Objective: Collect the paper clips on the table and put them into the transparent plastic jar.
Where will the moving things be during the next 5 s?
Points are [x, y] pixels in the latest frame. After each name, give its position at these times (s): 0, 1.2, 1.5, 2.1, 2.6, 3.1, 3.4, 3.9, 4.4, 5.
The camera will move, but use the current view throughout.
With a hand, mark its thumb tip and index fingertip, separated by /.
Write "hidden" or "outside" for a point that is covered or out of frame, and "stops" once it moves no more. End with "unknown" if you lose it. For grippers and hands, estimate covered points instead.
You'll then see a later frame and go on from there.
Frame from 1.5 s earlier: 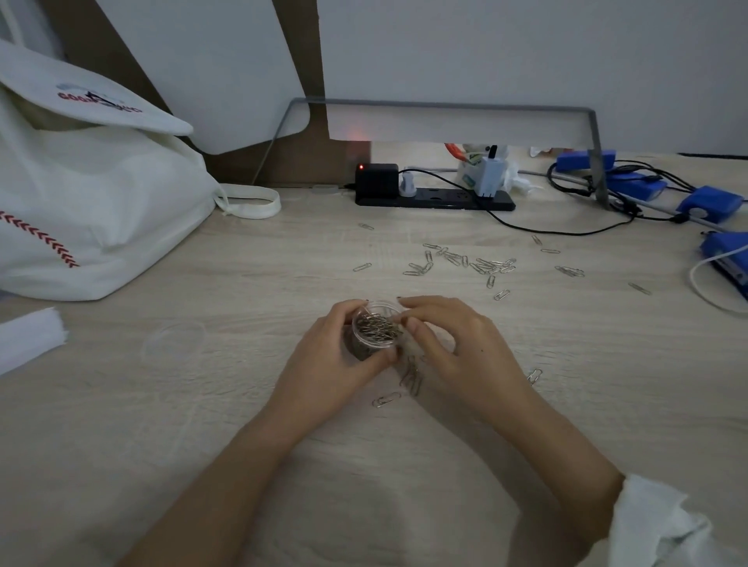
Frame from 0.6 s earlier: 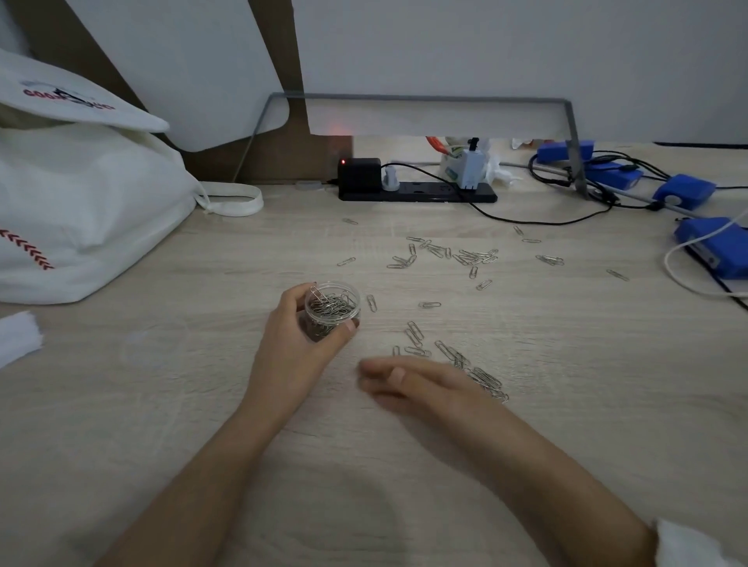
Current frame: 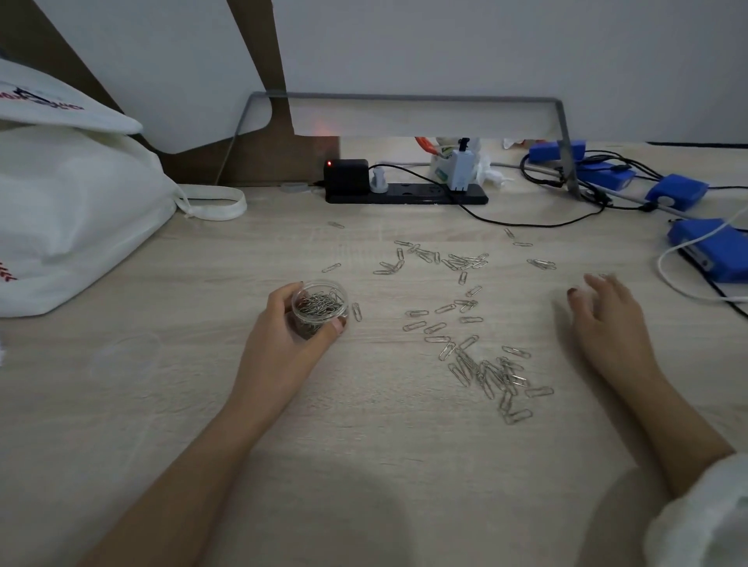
transparent plastic jar: [318, 309] [308, 282] [290, 275] [287, 275] [270, 271] [283, 272] [341, 301] [394, 350] [409, 363] [409, 365]
bunch of metal paper clips: hidden hidden hidden hidden hidden hidden hidden [496, 380] [473, 353] [457, 326]
left hand: [344, 321]/[312, 283] [335, 290]/[298, 265] [321, 276]/[280, 255] [319, 275]/[273, 255] [303, 268]/[252, 252] [312, 270]/[270, 253] [364, 314]/[333, 278] [422, 374]/[389, 320] [438, 391]/[403, 328] [437, 389]/[404, 329]
right hand: [572, 291]/[585, 276] [429, 235]/[416, 227] [378, 263]/[360, 256] [323, 243]/[320, 230] [315, 264]/[300, 244] [382, 321]/[361, 284] [436, 357]/[408, 320] [489, 387]/[468, 370] [472, 346]/[465, 343] [452, 322]/[450, 324]

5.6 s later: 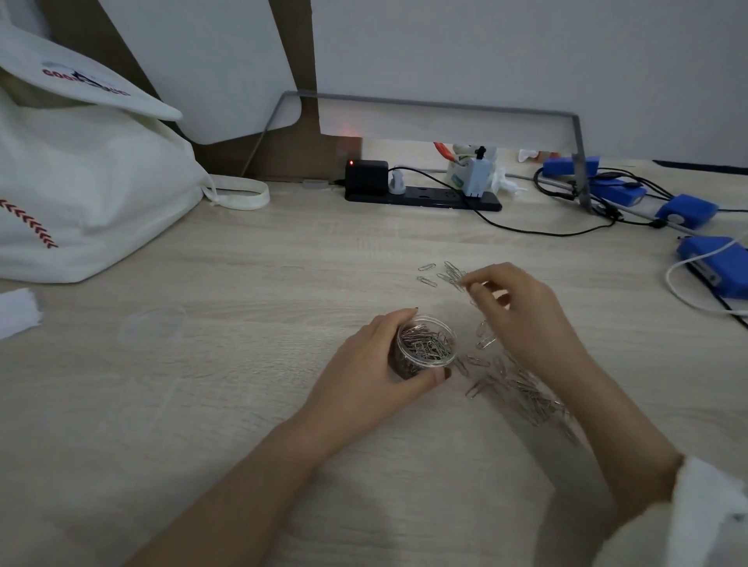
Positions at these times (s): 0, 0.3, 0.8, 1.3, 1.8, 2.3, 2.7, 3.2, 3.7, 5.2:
transparent plastic jar: [422, 347] [423, 347] [425, 347] [425, 347] [425, 347] [424, 347] [425, 348] [419, 348] [425, 347] [385, 318]
bunch of metal paper clips: hidden [537, 399] [535, 379] [526, 373] [510, 367] [518, 359] [475, 307] [432, 342] hidden hidden
left hand: [450, 371]/[423, 303] [451, 372]/[423, 307] [449, 374]/[424, 310] [451, 374]/[424, 310] [454, 374]/[424, 312] [454, 374]/[425, 313] [455, 374]/[424, 312] [453, 373]/[424, 312] [448, 376]/[422, 312] [415, 335]/[378, 289]
right hand: [468, 281]/[454, 277] [475, 328]/[464, 298] [556, 425]/[514, 336] [514, 389]/[508, 360] [491, 374]/[486, 353] [506, 357]/[503, 360] [451, 304]/[450, 304] [440, 339]/[418, 333] [568, 410]/[600, 391] [463, 368]/[443, 315]

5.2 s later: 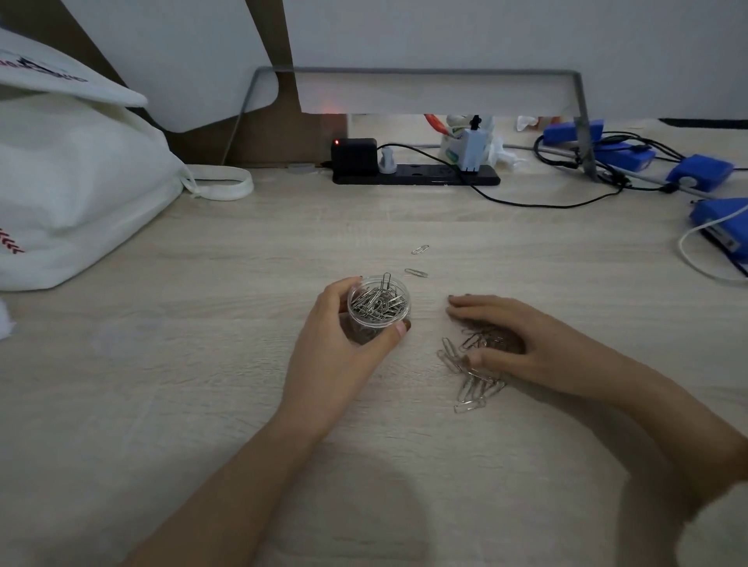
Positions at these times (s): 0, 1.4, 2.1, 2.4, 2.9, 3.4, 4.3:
transparent plastic jar: [376, 309] [404, 326] [403, 330] [401, 330] [405, 328] [398, 323] [399, 322]
bunch of metal paper clips: [489, 344] [464, 294] [416, 314] hidden hidden hidden hidden
bunch of metal paper clips: hidden hidden hidden hidden [500, 366] [502, 379] [475, 350]
left hand: [408, 326]/[368, 278] [434, 350]/[401, 294] [437, 349]/[403, 271] [437, 346]/[417, 292] [437, 348]/[411, 301] [429, 343]/[387, 303] [426, 343]/[388, 301]
right hand: [461, 360]/[439, 302] [447, 300]/[438, 291] [426, 320]/[408, 298] [422, 324]/[400, 310] [483, 384]/[481, 318] [496, 402]/[489, 348] [463, 349]/[455, 332]

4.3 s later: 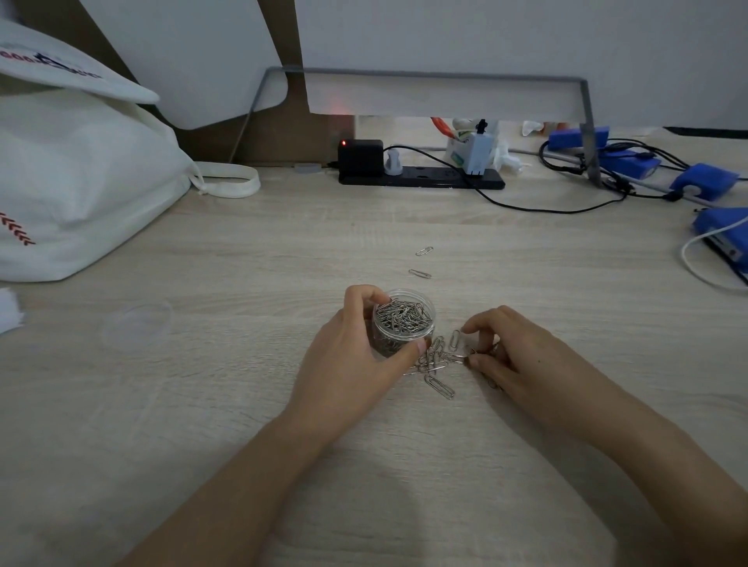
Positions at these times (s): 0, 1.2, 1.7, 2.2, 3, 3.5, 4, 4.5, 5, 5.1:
transparent plastic jar: [402, 321] [403, 322] [402, 322] [396, 324] [379, 311] [383, 312] stops
bunch of metal paper clips: [477, 351] [480, 361] [476, 305] [405, 313] hidden hidden hidden hidden hidden hidden
bunch of metal paper clips: hidden hidden hidden hidden [447, 360] [447, 360] [450, 363] [455, 355] [466, 354] [469, 354]
left hand: [429, 342]/[392, 300] [429, 343]/[393, 302] [432, 341]/[399, 305] [431, 341]/[399, 291] [408, 328]/[369, 284] [412, 329]/[374, 283] stops
right hand: [465, 350]/[458, 333] [474, 350]/[480, 356] [466, 308]/[468, 317] [400, 303]/[384, 302] [439, 305]/[409, 285] [497, 384]/[499, 343] [453, 399]/[448, 321] [436, 359]/[437, 358] [450, 350]/[450, 354] [452, 351]/[452, 354]

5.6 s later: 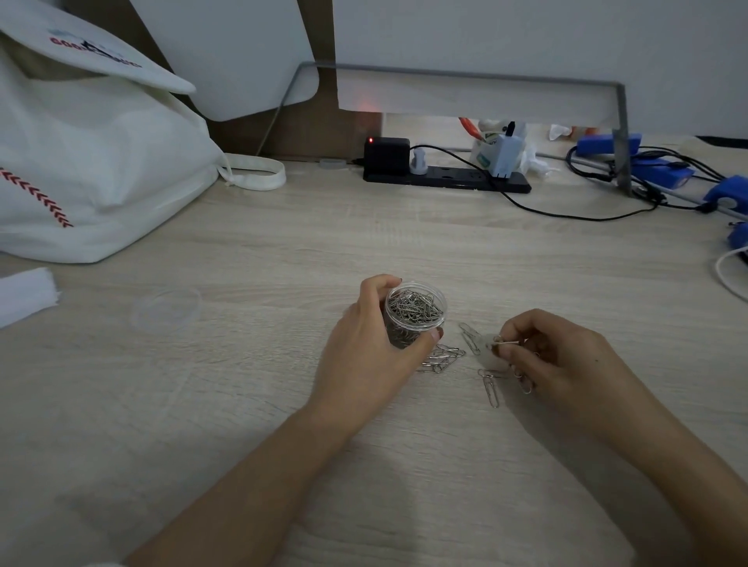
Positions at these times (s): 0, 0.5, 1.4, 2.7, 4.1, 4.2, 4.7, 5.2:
bunch of metal paper clips: [510, 344] [432, 276] hidden hidden hidden hidden hidden hidden
bunch of metal paper clips: [442, 359] [442, 359] [442, 359] [449, 361] [461, 340] [462, 318] [423, 301] hidden
left hand: [441, 332]/[404, 281] [447, 333]/[411, 283] [437, 329]/[407, 284] [435, 327]/[404, 284] [439, 327]/[407, 282] [441, 326]/[407, 282] [447, 334]/[421, 281] [444, 334]/[431, 294]
right hand: [492, 345]/[497, 349] [424, 275]/[426, 277] [468, 354]/[438, 329] [432, 376]/[425, 327] [460, 343]/[460, 349] [459, 321]/[461, 326] [424, 294]/[412, 291] [455, 347]/[471, 336]

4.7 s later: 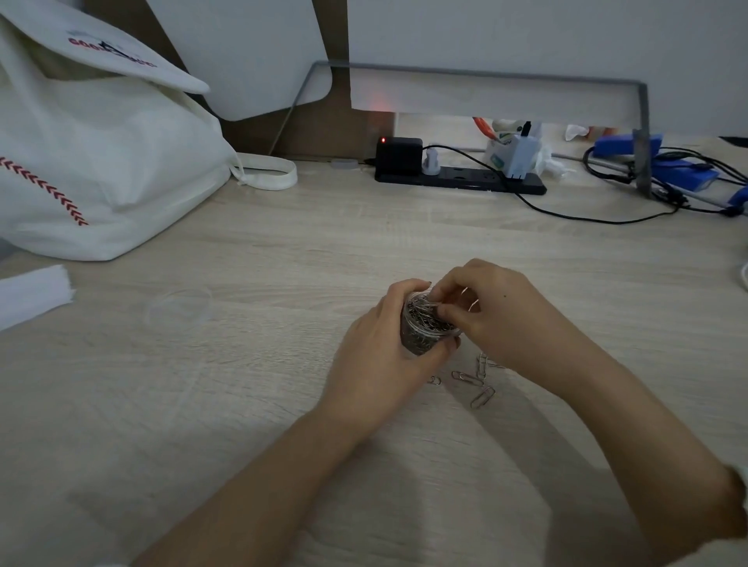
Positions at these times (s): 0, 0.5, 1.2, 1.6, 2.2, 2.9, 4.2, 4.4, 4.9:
transparent plastic jar: [428, 323] [432, 322] [421, 314] [421, 314] [422, 314] [423, 314] [416, 320] [418, 317] [399, 303]
bunch of metal paper clips: [479, 379] [479, 379] [479, 379] [474, 374] [456, 375] [468, 370] [414, 300] [417, 301] hidden
left hand: [460, 339]/[433, 284] [457, 339]/[443, 297] [448, 329]/[420, 286] [447, 331]/[420, 286] [448, 331]/[421, 286] [448, 332]/[421, 287] [450, 331]/[425, 292] [450, 329]/[425, 286] [427, 319]/[396, 271]
right hand: [436, 298]/[424, 294] [468, 352]/[484, 341] [479, 379]/[481, 346] [463, 385]/[457, 363] [458, 368]/[453, 371] [464, 357]/[467, 370] [415, 293]/[410, 293] [430, 292]/[418, 286] [410, 369]/[418, 339]

